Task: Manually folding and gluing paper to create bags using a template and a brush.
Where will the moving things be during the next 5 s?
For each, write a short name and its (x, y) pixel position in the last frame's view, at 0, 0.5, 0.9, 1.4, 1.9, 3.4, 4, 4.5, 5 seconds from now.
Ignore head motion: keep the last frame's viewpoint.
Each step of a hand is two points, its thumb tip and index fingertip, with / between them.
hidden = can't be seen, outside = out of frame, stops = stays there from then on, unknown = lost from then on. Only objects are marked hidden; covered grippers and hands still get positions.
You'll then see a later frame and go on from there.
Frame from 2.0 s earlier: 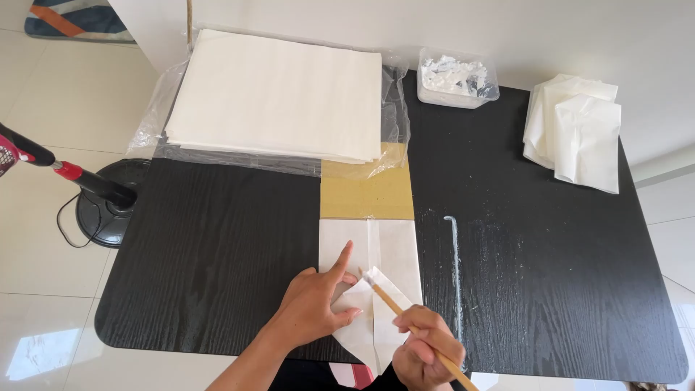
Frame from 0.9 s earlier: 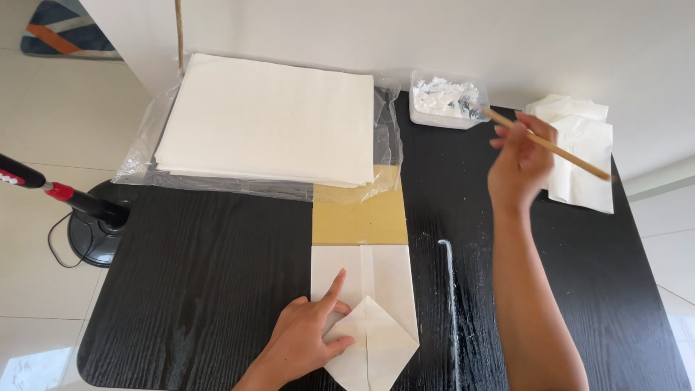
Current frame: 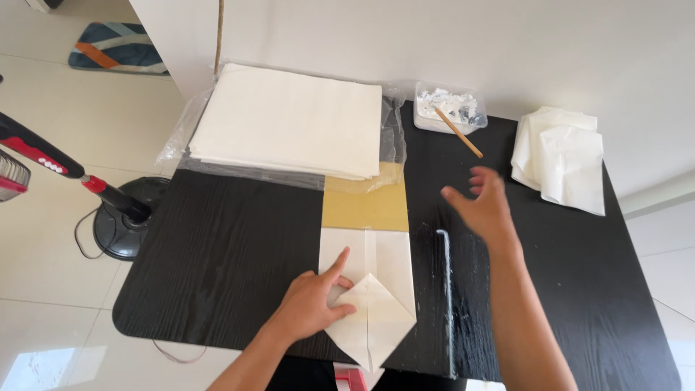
wooden glue brush: (457, 130) (457, 130) (457, 130) (457, 130) (457, 130) (471, 119) (523, 242) (490, 328) (472, 333)
left hand: (355, 309)/(349, 247) (355, 313)/(348, 248) (349, 316)/(360, 271) (345, 343)/(372, 313) (359, 338)/(366, 296) (361, 350)/(365, 314) (354, 360)/(346, 367) (367, 366)/(368, 307) (368, 360)/(368, 303)
right hand: (447, 190)/(474, 173) (382, 313)/(382, 284) (382, 320)/(376, 302) (390, 341)/(368, 326) (375, 349)/(366, 329) (474, 120)/(467, 121) (558, 234)/(538, 239) (492, 322)/(485, 325) (455, 332)/(456, 336)

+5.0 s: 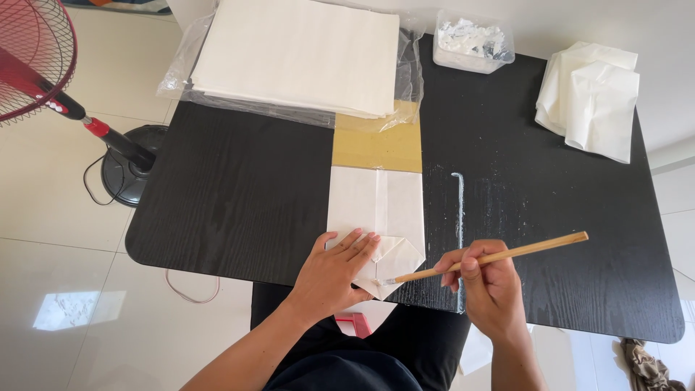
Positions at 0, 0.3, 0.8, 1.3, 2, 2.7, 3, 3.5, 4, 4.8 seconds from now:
wooden glue brush: (485, 260) (484, 265) (478, 273) (498, 281) (467, 253) (507, 251) (494, 249) (475, 245) (463, 242) (466, 254)
left hand: (376, 292)/(378, 238) (376, 296)/(379, 238) (365, 288)/(378, 237) (368, 288)/(376, 236) (370, 296)/(371, 232) (371, 299)/(374, 234) (372, 305)/(373, 234) (372, 306)/(368, 229) (373, 304)/(363, 223) (374, 307)/(370, 235)
right hand: (468, 259)/(468, 264) (467, 266)/(464, 270) (464, 276)/(461, 281) (488, 281)/(485, 282) (466, 244)/(466, 251) (498, 241)/(499, 251) (484, 239)/(485, 247) (463, 233)/(465, 245) (451, 232)/(452, 241) (456, 243)/(458, 253)

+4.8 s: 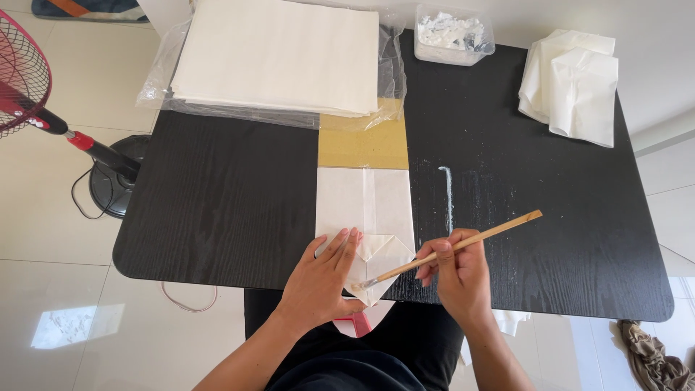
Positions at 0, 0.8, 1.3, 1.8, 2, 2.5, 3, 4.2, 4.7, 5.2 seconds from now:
wooden glue brush: (448, 250) (483, 266) (486, 270) (480, 278) (505, 284) (489, 276) (471, 267) (477, 283) (476, 280) (490, 292)
right hand: (442, 238)/(445, 248) (470, 255)/(474, 267) (473, 260)/(477, 270) (463, 269)/(468, 279) (492, 273)/(499, 284) (483, 264)/(485, 275) (463, 255)/(467, 267) (472, 272)/(473, 279) (465, 271)/(470, 279) (482, 286)/(484, 292)

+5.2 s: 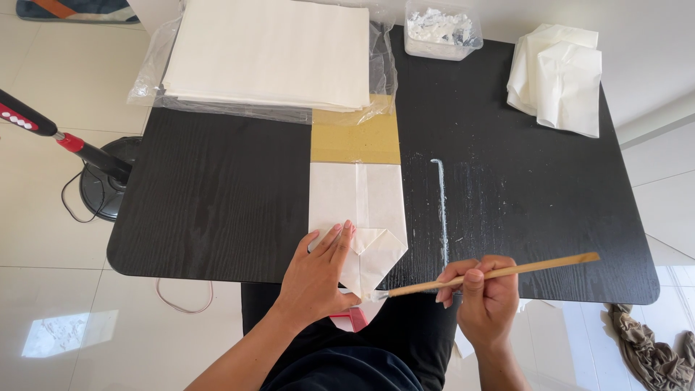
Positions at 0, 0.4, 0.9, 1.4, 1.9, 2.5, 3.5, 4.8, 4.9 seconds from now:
wooden glue brush: (483, 276) (479, 274) (464, 266) (470, 267) (476, 260) (449, 242) (457, 234) (536, 211) (542, 182)
left hand: (360, 300)/(351, 226) (365, 295)/(351, 226) (360, 295)/(352, 227) (364, 299)/(351, 227) (366, 299)/(353, 228) (367, 298)/(351, 228) (364, 299)/(349, 230) (345, 289)/(353, 232) (350, 291)/(353, 236)
right hand: (476, 270)/(478, 276) (466, 268)/(470, 274) (463, 257)/(463, 266) (465, 260)/(467, 269) (469, 252)/(472, 263) (439, 237)/(445, 246) (439, 232)/(441, 240) (514, 212)/(529, 205) (515, 182)/(532, 174)

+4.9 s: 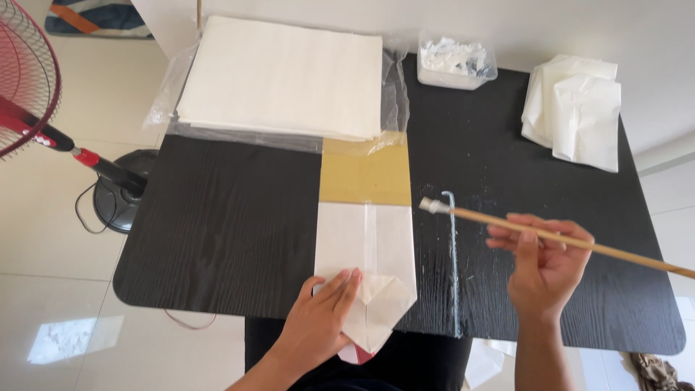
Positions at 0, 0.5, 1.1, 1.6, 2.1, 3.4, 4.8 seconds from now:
wooden glue brush: (559, 238) (508, 85) (476, 85) stops
white paper bag: (365, 270) (366, 262) (366, 263) (363, 268) (359, 301) (322, 351) (307, 333)
yellow cardboard template: (365, 173) (365, 173) (365, 173) (365, 173) (371, 206) (356, 285) (371, 291)
left hand: (355, 328)/(359, 274) (372, 330)/(358, 264) (370, 304)/(363, 258) (353, 304)/(358, 311) (340, 338)/(366, 306) (301, 355)/(305, 382) (334, 336)/(325, 343)
right hand: (529, 230)/(548, 224) (496, 74)/(508, 77) (462, 82)/(480, 77) (453, 154)/(473, 141) (372, 192)/(395, 165) (351, 371)/(351, 330) (386, 258)/(424, 224)

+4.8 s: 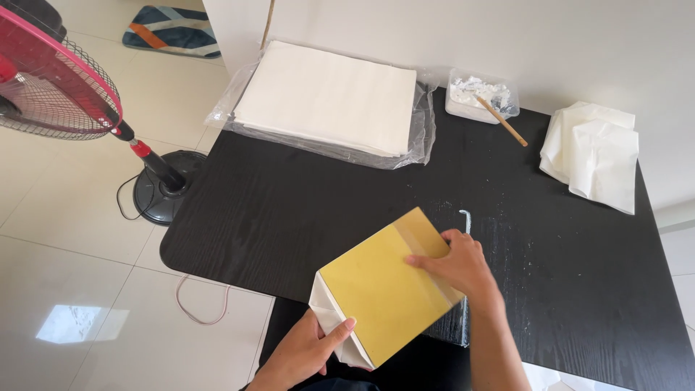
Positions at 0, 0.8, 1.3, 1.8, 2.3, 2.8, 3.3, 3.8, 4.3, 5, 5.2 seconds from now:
white paper bag: (329, 315) (378, 278) (344, 273) (338, 265) (330, 260) (270, 242) (376, 261) (671, 169) (610, 162) stops
yellow cardboard template: (391, 287) (461, 291) (425, 270) (467, 267) (457, 255) (427, 248) (413, 203) (396, 242) (362, 233) (399, 257) (401, 275)
left hand: (354, 320)/(342, 329) (374, 283)/(362, 295) (340, 278)/(328, 292) (298, 272)/(280, 289) (309, 266)/(304, 248) (239, 265)/(224, 242) (339, 269)/(326, 230) (377, 271)/(365, 227) (342, 259)/(331, 226) (376, 290)/(352, 251) (376, 299)/(352, 256)
right hand: (407, 260)/(444, 236) (523, 273)/(518, 294) (485, 247)/(484, 263) (531, 241)/(528, 259) (516, 225)/(513, 238) (442, 194)/(444, 185) (421, 265)/(416, 249) (665, 198)/(670, 197) (606, 189)/(595, 208) (421, 311)/(444, 277) (419, 320)/(451, 288)

